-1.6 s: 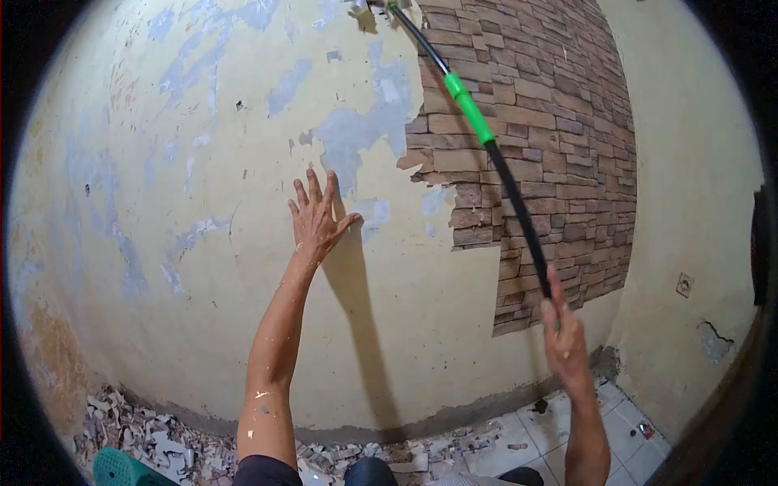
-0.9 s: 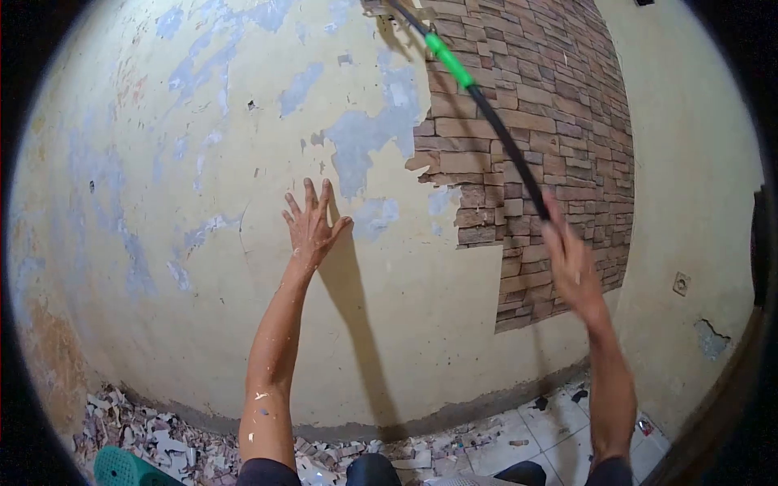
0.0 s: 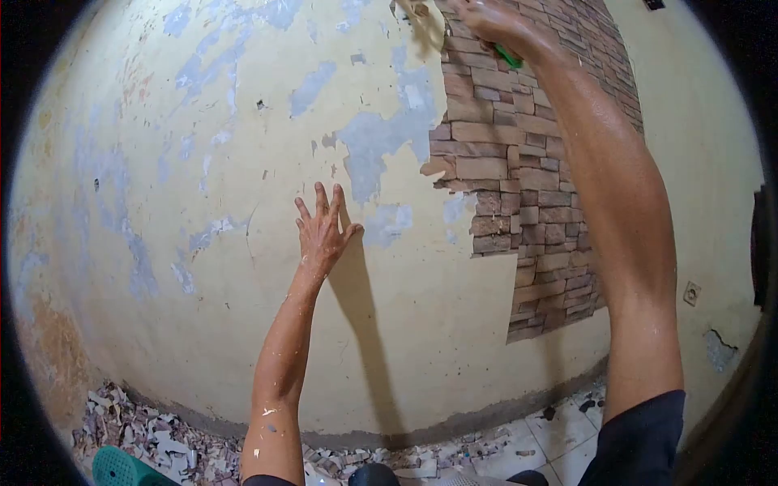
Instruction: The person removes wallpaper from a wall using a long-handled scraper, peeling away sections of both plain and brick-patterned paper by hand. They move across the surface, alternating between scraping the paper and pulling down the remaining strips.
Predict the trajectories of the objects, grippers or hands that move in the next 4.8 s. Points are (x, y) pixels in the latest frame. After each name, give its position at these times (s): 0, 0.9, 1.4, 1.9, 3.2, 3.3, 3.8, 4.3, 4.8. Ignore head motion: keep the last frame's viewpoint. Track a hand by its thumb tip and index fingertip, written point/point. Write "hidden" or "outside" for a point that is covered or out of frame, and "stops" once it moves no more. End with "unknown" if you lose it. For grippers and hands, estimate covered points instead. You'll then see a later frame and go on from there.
long-handled black and green scraper: (506, 53) (448, 56) (451, 65) (466, 123) (485, 110) (489, 140) (484, 103) (510, 158) (501, 189)
left hand: (358, 227)/(337, 184) (345, 236)/(334, 193) (339, 238)/(332, 197) stops
right hand: (459, 17)/(458, 3) (560, 248)/(561, 211) (574, 238)/(574, 198) (547, 329)/(555, 290) (561, 338)/(573, 299) (553, 353)/(565, 314) (569, 312)/(579, 271) (556, 386)/(573, 349) (537, 403)/(556, 370)

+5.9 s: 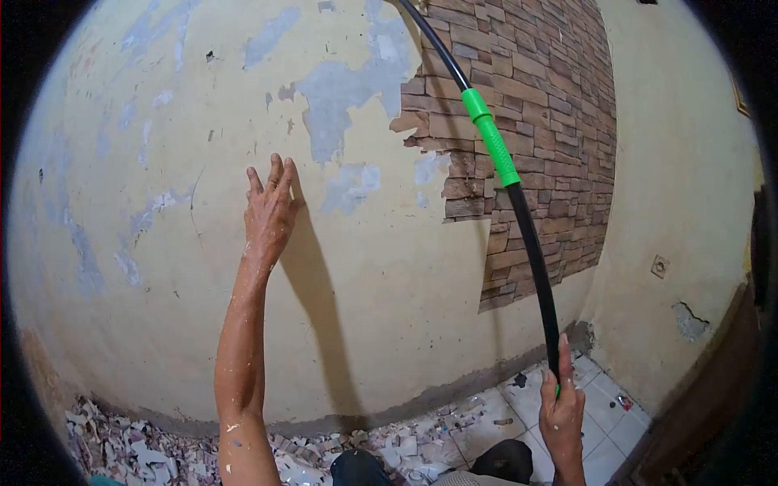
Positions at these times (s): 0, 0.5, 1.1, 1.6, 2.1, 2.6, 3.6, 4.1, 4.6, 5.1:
long-handled black and green scraper: (492, 137) (495, 114) (528, 87) (545, 105) (570, 32) (568, 34) (588, 29) outside (551, 3) outside
left hand: (293, 206)/(290, 162) (293, 204)/(288, 160) (293, 202)/(289, 158) (470, 1)/outside outside outside outside outside outside outside
right hand: (546, 383)/(563, 345) (550, 336)/(565, 301) (597, 244)/(600, 221) (663, 224)/(657, 193) (695, 161)/(681, 137) (686, 140)/(675, 133) (682, 114)/(673, 105) (660, 83)/(651, 74) (660, 103)/(651, 93) outside

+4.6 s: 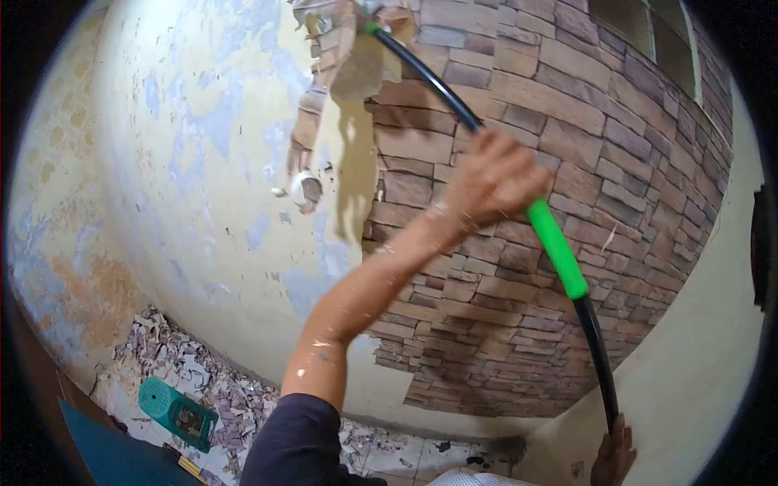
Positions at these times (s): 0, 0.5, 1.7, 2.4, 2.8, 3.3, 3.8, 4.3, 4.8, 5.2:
long-handled black and green scraper: (558, 248) (376, 81) (505, 337) (531, 331) (520, 306) (494, 244) (547, 300) (534, 284) (538, 260) (547, 290)
torn strip of brick-patterned wallpaper: (314, 103) (314, 103) (244, 228) hidden hidden hidden hidden hidden hidden hidden
left hand: (534, 171)/(533, 167) (370, 44)/(354, 48) (258, 208)/(230, 188) (509, 274)/(502, 268) (516, 229)/(499, 234) (476, 177)/(475, 173) (534, 224)/(537, 219) (511, 197)/(521, 188) (521, 185)/(522, 181) (526, 199)/(534, 192)
right hand: (609, 430)/(617, 410) (586, 324)/(586, 275) outside/(544, 481) outside/(583, 465) (573, 466)/(586, 451) (570, 452)/(583, 447) (570, 469)/(582, 473) (562, 449)/(572, 453) (569, 443)/(577, 450) (563, 450)/(575, 454)

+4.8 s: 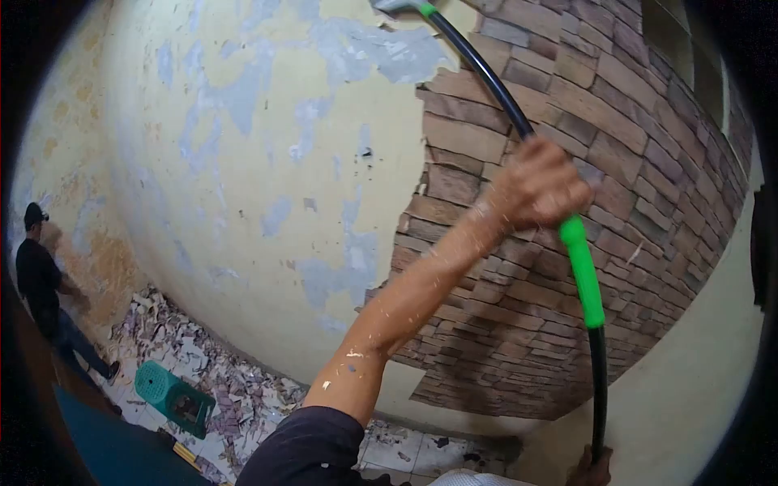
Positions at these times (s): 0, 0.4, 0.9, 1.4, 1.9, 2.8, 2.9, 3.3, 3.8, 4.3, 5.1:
long-handled black and green scraper: (583, 272) (587, 302) (573, 300) (586, 326) (643, 298) (659, 251) (661, 241) (662, 222) outside (578, 283) (563, 38)
left hand: (583, 199)/(588, 196) (586, 213)/(599, 209) (573, 221)/(581, 213) (597, 260)/(614, 253) (653, 228)/(656, 226) (663, 181)/(659, 184) (650, 152)/(652, 154) (648, 141)/(653, 140) outside (568, 212)/(582, 199) outside
right hand: (587, 448)/(592, 455) (580, 455)/(589, 459) (571, 448)/(579, 451) (582, 461)/(585, 461) (640, 442)/(641, 445) (659, 418)/(660, 426) (663, 407)/(665, 415) (666, 405)/(669, 407) (666, 261)/(677, 270) (585, 455)/(592, 462) (654, 381)/(661, 391)

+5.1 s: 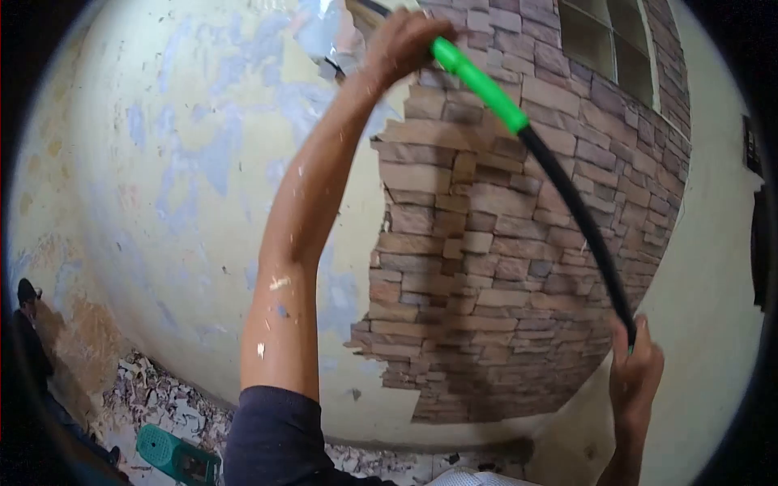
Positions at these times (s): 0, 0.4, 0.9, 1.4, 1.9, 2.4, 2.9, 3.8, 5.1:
long-handled black and green scraper: (481, 85) (418, 10) (357, 193) (427, 194) (408, 195) (392, 180) (359, 174) (471, 298) (489, 311)
left hand: (445, 46)/(447, 42) outside (351, 133)/(336, 135) (431, 115)/(405, 125) (419, 112)/(394, 119) (400, 94)/(378, 100) (350, 113)/(363, 104) (479, 233)/(460, 240) (508, 243)/(496, 245)
right hand: (617, 332)/(630, 339) (580, 233)/(595, 250) (467, 392)/(479, 390) (494, 448)/(503, 421) (489, 428)/(503, 393) (466, 411)/(475, 382) (447, 374)/(456, 343) (518, 445)/(523, 429) (516, 450)/(518, 442)

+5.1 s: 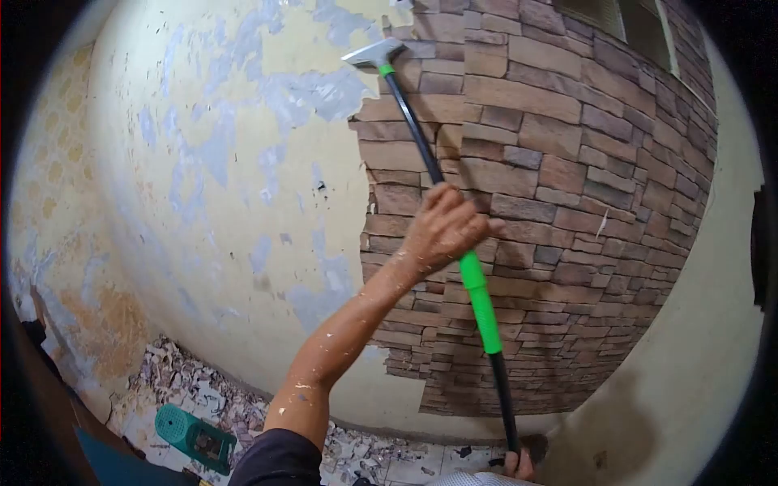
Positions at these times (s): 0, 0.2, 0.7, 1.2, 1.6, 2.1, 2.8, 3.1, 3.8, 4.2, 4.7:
long-handled black and green scraper: (481, 303) (539, 306) (583, 265) (590, 132) (569, 46) (509, 148) outside outside (460, 115) (462, 170) outside
left hand: (493, 225)/(475, 227) (558, 221)/(545, 223) (587, 182)/(579, 179) (577, 70)/(562, 69) (522, 0)/outside (470, 83)/(473, 78) outside outside (438, 50)/(442, 44) (432, 89)/(436, 81) outside
right hand: (508, 457)/(513, 449) (523, 465)/(534, 459) (603, 419)/(599, 424) (657, 340)/(653, 359) (674, 273)/(667, 298) (607, 366)/(607, 378) (690, 199)/(685, 252) (602, 154)/(618, 206) (549, 406)/(552, 414) (542, 423)/(541, 433) (468, 113)/(513, 184)

